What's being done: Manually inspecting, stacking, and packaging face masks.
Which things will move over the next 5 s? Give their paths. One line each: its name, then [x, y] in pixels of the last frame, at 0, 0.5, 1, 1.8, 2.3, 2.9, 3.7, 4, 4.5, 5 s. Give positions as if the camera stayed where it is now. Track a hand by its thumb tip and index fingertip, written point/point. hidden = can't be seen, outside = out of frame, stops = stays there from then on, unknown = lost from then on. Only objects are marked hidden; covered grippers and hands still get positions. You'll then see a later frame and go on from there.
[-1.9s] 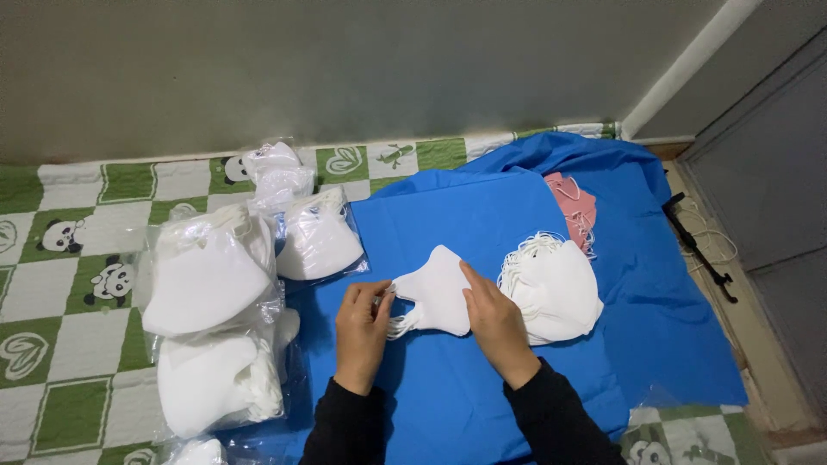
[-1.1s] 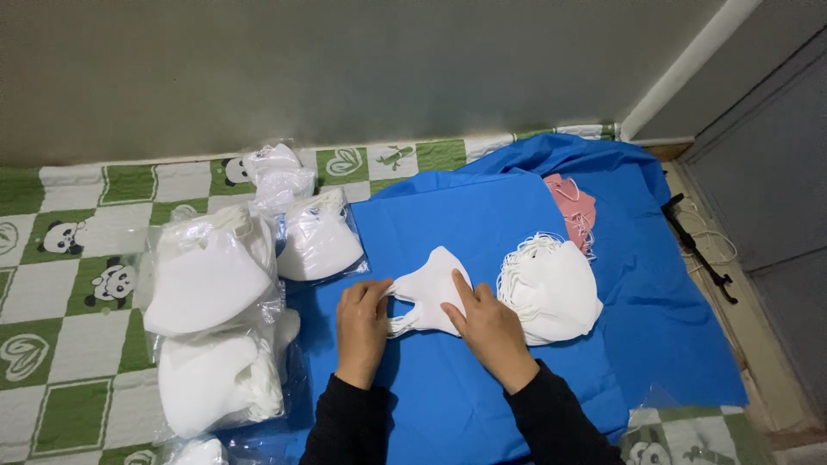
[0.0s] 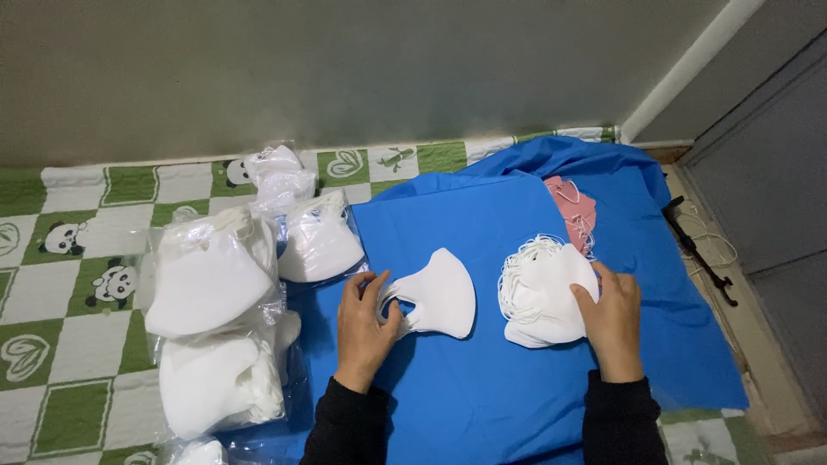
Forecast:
white face mask: [565, 287] [570, 281] [584, 287] [444, 290] stops
left hand: [397, 302]/[389, 274] [397, 303]/[389, 274] [407, 303]/[390, 271] [397, 301]/[396, 285] [391, 304]/[389, 282] [397, 303]/[385, 280] [401, 303]/[386, 279] [397, 310]/[388, 279] [405, 304]/[397, 274] [416, 307]/[405, 274]
right hand: [574, 281]/[597, 265] [591, 282]/[604, 272] [612, 299]/[622, 292] [475, 294]/[472, 290] [464, 295]/[468, 268] [519, 282]/[524, 262] [572, 288]/[597, 269] [591, 294]/[596, 288] [600, 293]/[606, 281] [608, 305]/[613, 292]

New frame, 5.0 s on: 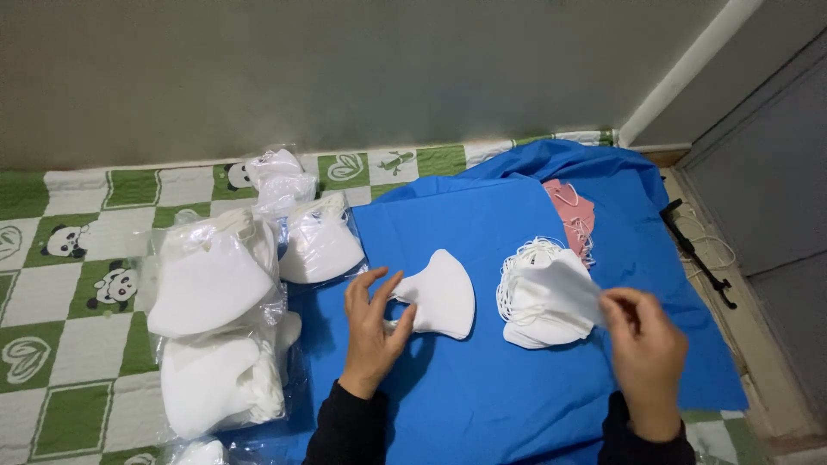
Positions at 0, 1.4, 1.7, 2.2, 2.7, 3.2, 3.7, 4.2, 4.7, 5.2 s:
white face mask: [566, 289] [436, 293] [437, 294] [441, 293] [441, 293] [441, 293] [441, 293] hidden hidden hidden
white face mask: hidden [561, 292] [561, 292] [561, 292] [564, 291] [569, 282] [526, 299] [447, 289] [438, 293] [436, 294]
left hand: [415, 309]/[404, 276] [383, 301]/[389, 282] [390, 300]/[385, 277] [397, 304]/[384, 265] [400, 303]/[391, 268] [402, 300]/[393, 266] [444, 328]/[423, 273] [391, 299]/[392, 281] [391, 304]/[391, 284] [392, 303]/[386, 278]
right hand: [606, 306]/[610, 293] [469, 290]/[459, 274] [475, 295]/[464, 273] [569, 293]/[599, 274] [569, 294]/[590, 279] [581, 291]/[599, 269] [559, 311]/[552, 296] [476, 293]/[478, 263] [470, 299]/[459, 274] [475, 302]/[460, 273]

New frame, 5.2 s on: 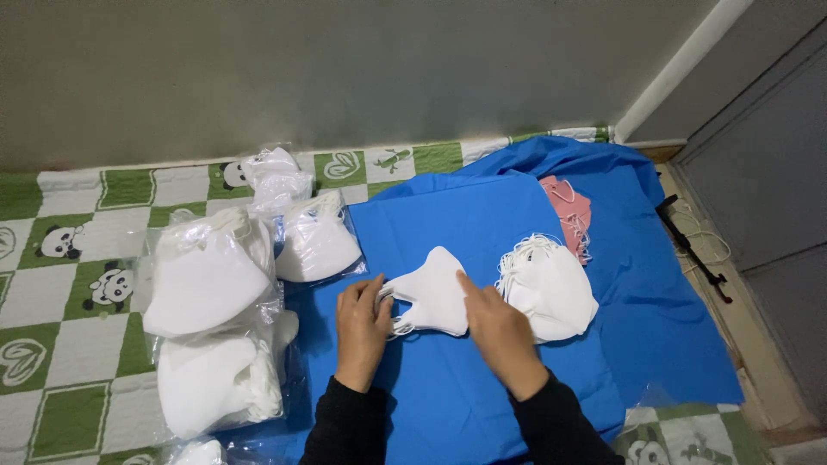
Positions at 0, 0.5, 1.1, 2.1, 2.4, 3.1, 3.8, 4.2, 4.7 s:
white face mask: [558, 291] [558, 291] [560, 284] [467, 299] [436, 287] [432, 291] [439, 292] stops
white face mask: hidden hidden hidden [558, 289] [558, 289] [558, 289] [558, 289] [560, 292] [533, 302]
left hand: [389, 302]/[383, 277] [400, 300]/[382, 270] [399, 301]/[382, 271] [411, 304]/[409, 285] [388, 297]/[389, 284] [381, 302]/[388, 282] [399, 297]/[386, 268] [401, 298]/[389, 268] [431, 317]/[419, 278]
right hand: [472, 300]/[456, 271] [564, 289]/[589, 272] [570, 285]/[590, 264] [500, 293]/[499, 282] [471, 283]/[474, 265] [468, 291]/[449, 270] [564, 289]/[586, 263] [583, 288]/[589, 280] [574, 320]/[558, 294]

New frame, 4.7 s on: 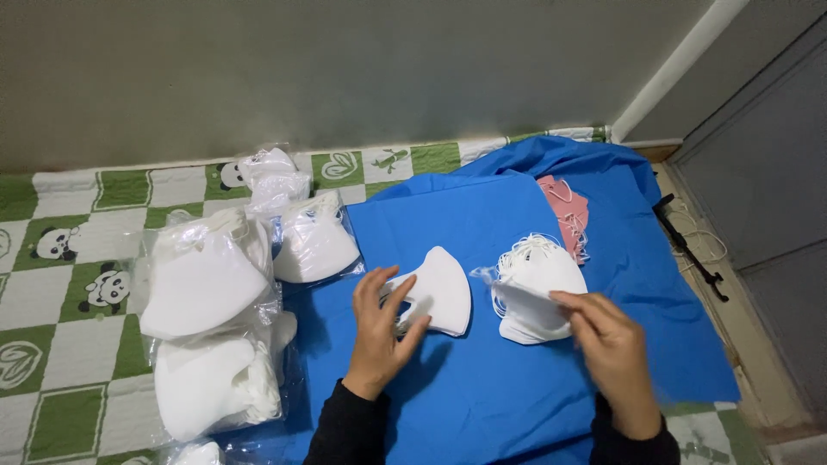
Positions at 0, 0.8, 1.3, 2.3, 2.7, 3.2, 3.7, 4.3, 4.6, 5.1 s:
white face mask: [530, 302] [431, 289] [429, 292] [431, 289] [431, 289] [431, 289] [431, 289] [431, 289] hidden hidden
white face mask: hidden [551, 292] [551, 292] [551, 292] [551, 292] [549, 287] [555, 296] [472, 312] [439, 289] [430, 292]
left hand: [428, 317]/[415, 278] [386, 300]/[389, 285] [377, 301]/[382, 281] [393, 298]/[374, 273] [392, 298]/[374, 273] [392, 299]/[374, 274] [394, 300]/[376, 275] [434, 328]/[425, 285] [387, 296]/[387, 282] [390, 293]/[384, 277]
right hand: [571, 320]/[554, 294] [464, 292]/[467, 264] [463, 292]/[447, 273] [557, 286]/[586, 262] [555, 289]/[579, 261] [558, 288]/[576, 262] [583, 300]/[588, 290] [507, 309]/[501, 284] [473, 289]/[475, 259] [462, 286]/[449, 267]

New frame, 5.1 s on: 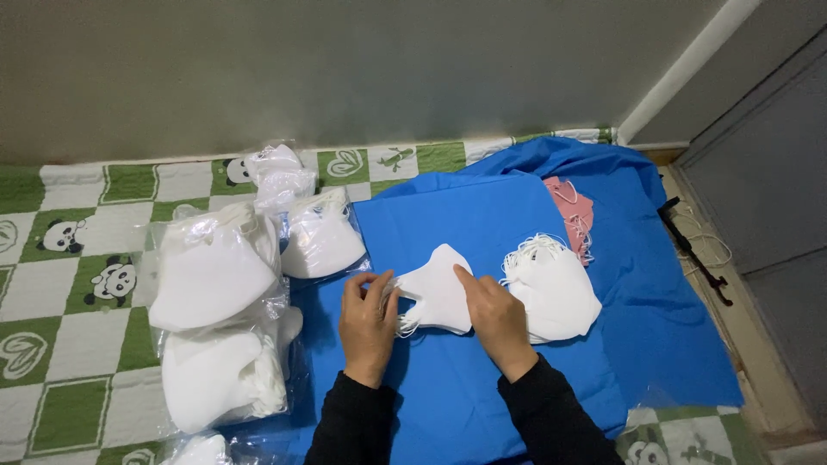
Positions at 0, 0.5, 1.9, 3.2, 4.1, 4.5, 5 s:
stack of white face masks: [437, 297] [437, 297] [437, 297] [446, 295] [451, 313] [465, 328] [482, 329]
white face mask: [560, 292] [560, 292] [602, 283] [439, 291] hidden hidden hidden
left hand: [396, 290]/[390, 274] [387, 295]/[395, 277] [413, 300]/[386, 262] [405, 299]/[397, 272] [438, 318]/[417, 298] [451, 334]/[434, 280] [448, 335]/[449, 292]
right hand: [468, 285]/[456, 266] [473, 292]/[451, 270] [626, 291]/[647, 256] [450, 293]/[476, 257] [447, 314]/[469, 265] [451, 330]/[460, 299] [467, 351]/[484, 293]

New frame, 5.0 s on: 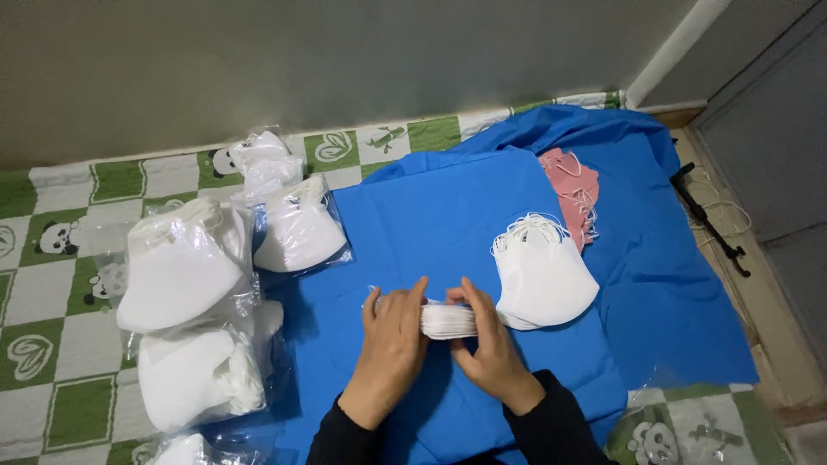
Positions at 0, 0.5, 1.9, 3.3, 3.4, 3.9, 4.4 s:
left hand: [427, 325]/[425, 281] [430, 329]/[419, 279] [446, 330]/[449, 308] [389, 326]/[380, 311] [391, 325]/[379, 310] [391, 315]/[375, 296] [379, 305]/[371, 286]
right hand: [451, 340]/[462, 280] [451, 341]/[461, 282] [450, 348]/[480, 290] [455, 308]/[476, 273] [466, 317]/[484, 275] [628, 406]/[667, 387] [637, 423]/[644, 421]

